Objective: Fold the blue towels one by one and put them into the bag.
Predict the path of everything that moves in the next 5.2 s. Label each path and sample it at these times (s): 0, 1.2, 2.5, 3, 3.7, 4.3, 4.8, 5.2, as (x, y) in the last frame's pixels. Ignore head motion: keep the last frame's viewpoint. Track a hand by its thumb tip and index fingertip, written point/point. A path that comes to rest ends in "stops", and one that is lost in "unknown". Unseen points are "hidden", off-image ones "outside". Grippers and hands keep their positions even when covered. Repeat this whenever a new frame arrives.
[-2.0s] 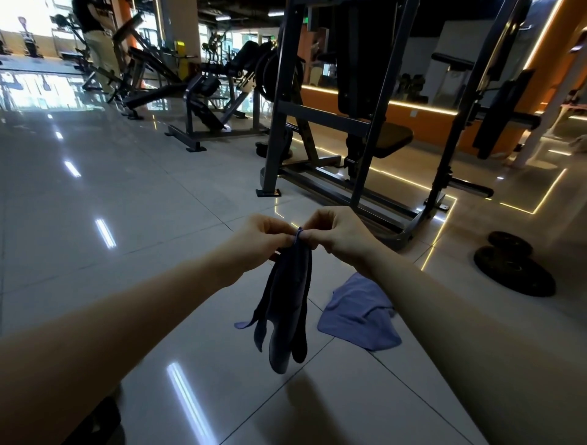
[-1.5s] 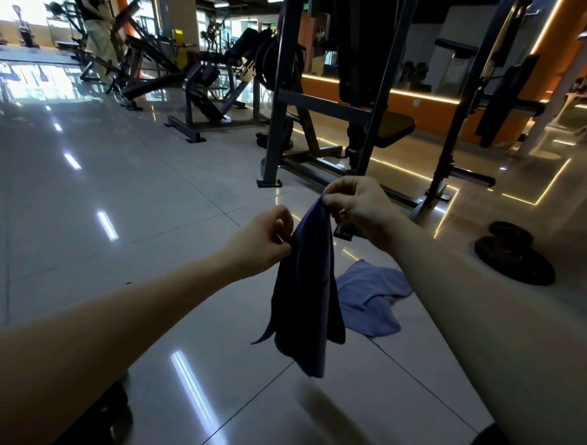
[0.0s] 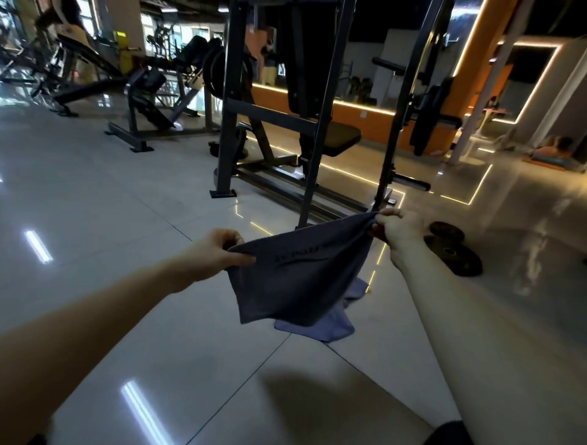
small blue towel with lettering: (298, 271) (267, 289) (232, 346) (227, 335) outside outside outside outside
left hand: (253, 261)/(240, 257) (205, 262)/(198, 257) (157, 287)/(165, 287) (138, 350)/(146, 345) outside outside outside outside
right hand: (376, 219)/(378, 212) (355, 232)/(350, 226) (310, 284)/(304, 281) (309, 326)/(301, 327) outside outside (303, 428)/(293, 426) (300, 429)/(294, 427)

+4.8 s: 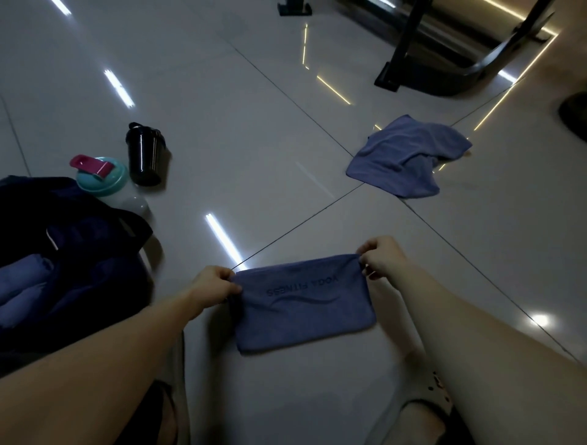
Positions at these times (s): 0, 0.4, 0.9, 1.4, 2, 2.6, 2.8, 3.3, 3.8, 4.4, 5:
small blue towel with lettering: (303, 304) (302, 299) (304, 301) (305, 298) (302, 275) (297, 166) (304, 184) (301, 291) (300, 270) stops
left hand: (236, 293)/(236, 290) (240, 275)/(237, 281) (254, 279)/(243, 263) (255, 282)/(247, 271) (275, 253)/(271, 239) (268, 147)/(257, 139) (270, 201)/(273, 179) (266, 317)/(268, 308) (262, 254)/(270, 249) (266, 247)/(260, 241) (288, 267)/(284, 237)
right hand: (369, 263)/(359, 260) (363, 264)/(357, 261) (362, 254)/(362, 253) (354, 268)/(356, 258) (289, 240)/(295, 241) (350, 146)/(341, 130) (350, 195)/(351, 187) (341, 320)/(343, 306) (332, 257)/(334, 256) (335, 245)/(341, 241) (318, 266)/(316, 243)

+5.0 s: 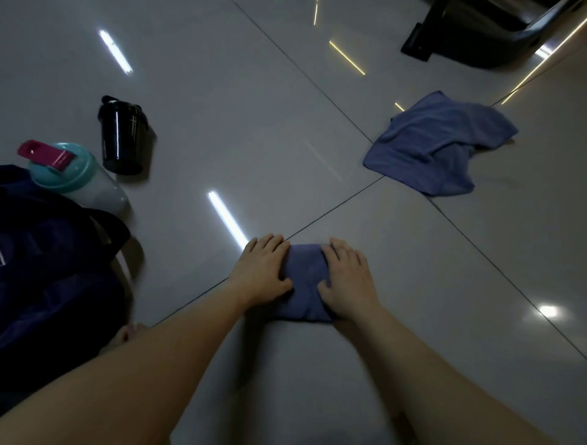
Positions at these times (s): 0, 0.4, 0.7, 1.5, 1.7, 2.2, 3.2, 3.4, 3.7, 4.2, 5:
small blue towel with lettering: (305, 283) (304, 295) (310, 264) (301, 306) (300, 309) (302, 331) (302, 323) (303, 326) (304, 329) (306, 350) (288, 341)
left hand: (291, 279)/(287, 240) (285, 279)/(280, 261) (284, 259)/(282, 247) (267, 325)/(269, 315) (263, 322)/(265, 315) (269, 311)/(268, 311) (265, 309)/(261, 298) (271, 317)/(261, 303) (247, 336)/(261, 322) (262, 363)/(279, 330) (269, 342)/(271, 329)
right hand: (326, 279)/(324, 249) (325, 285)/(322, 267) (338, 260)/(340, 248) (339, 330)/(339, 325) (334, 328)/(332, 320) (344, 314)/(342, 315) (330, 330)/(336, 302) (339, 312)/(340, 301) (348, 318)/(340, 302) (377, 349)/(365, 341) (308, 355)/(305, 336)

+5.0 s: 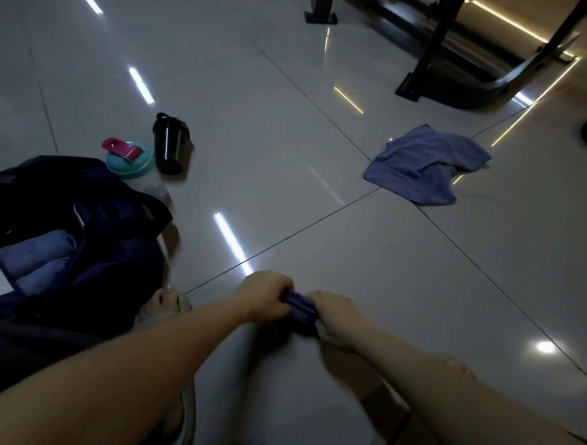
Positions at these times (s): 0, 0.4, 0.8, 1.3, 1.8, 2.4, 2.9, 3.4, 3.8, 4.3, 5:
small blue towel with lettering: (299, 307) (290, 281) (282, 256) (215, 156) (42, 159) outside outside (1, 216) outside outside (2, 237)
navy duffel bag: (78, 240) (78, 240) (78, 240) (78, 240) (78, 240) (78, 240) (78, 240) (78, 240) (49, 262) (47, 260) (59, 260)
left hand: (284, 304)/(285, 297) (279, 241)/(278, 247) (267, 192)/(266, 213) (191, 79)/(168, 103) outside outside outside outside outside outside outside
right hand: (316, 319)/(313, 307) (292, 285)/(295, 279) (299, 247)/(294, 251) (247, 145)/(232, 136) (100, 139)/(69, 140) (8, 168)/outside (9, 201)/(9, 198) (8, 256)/outside outside outside (15, 252)/outside

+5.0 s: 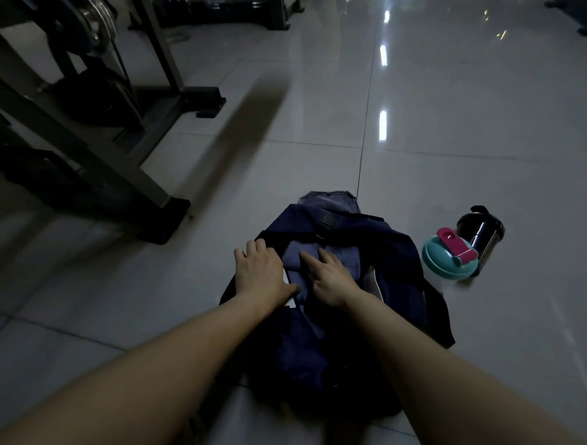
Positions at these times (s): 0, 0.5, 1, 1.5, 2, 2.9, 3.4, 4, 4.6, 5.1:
small blue towel with lettering: (317, 263) (319, 263) (322, 260) (324, 261) (332, 258) (322, 266) (342, 257) (342, 257) hidden hidden
navy duffel bag: (335, 305) (336, 303) (337, 306) (338, 304) (338, 303) (329, 307) (335, 307) (340, 310) (400, 300) (400, 300)
left hand: (299, 280)/(269, 257) (280, 268)/(274, 266) (274, 256)/(276, 252) (266, 258)/(271, 249) (290, 240)/(292, 248) (299, 265)/(298, 245) (324, 260)/(312, 235) (357, 307)/(349, 288) outside outside
right hand: (314, 277)/(304, 251) (310, 279)/(301, 250) (314, 277)/(302, 250) (302, 280)/(294, 255) (309, 290)/(303, 261) (325, 285)/(330, 263) (389, 299)/(403, 297) (449, 351)/(458, 360) unknown

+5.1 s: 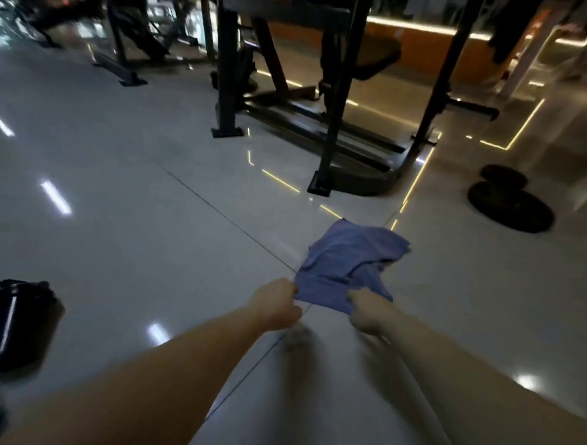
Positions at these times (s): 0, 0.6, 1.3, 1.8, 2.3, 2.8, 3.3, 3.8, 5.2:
long blue towel: (349, 263) (341, 279) (303, 271) (266, 151) (278, 251) (210, 274) (185, 250) (171, 289) (244, 248)
left hand: (298, 306)/(293, 294) (298, 326)/(297, 319) (242, 218)/(247, 216) outside outside outside outside outside (12, 235)/(5, 239)
right hand: (353, 312)/(350, 305) (345, 336)/(342, 330) (302, 238)/(308, 237) outside outside outside outside (216, 57)/(227, 32) unknown

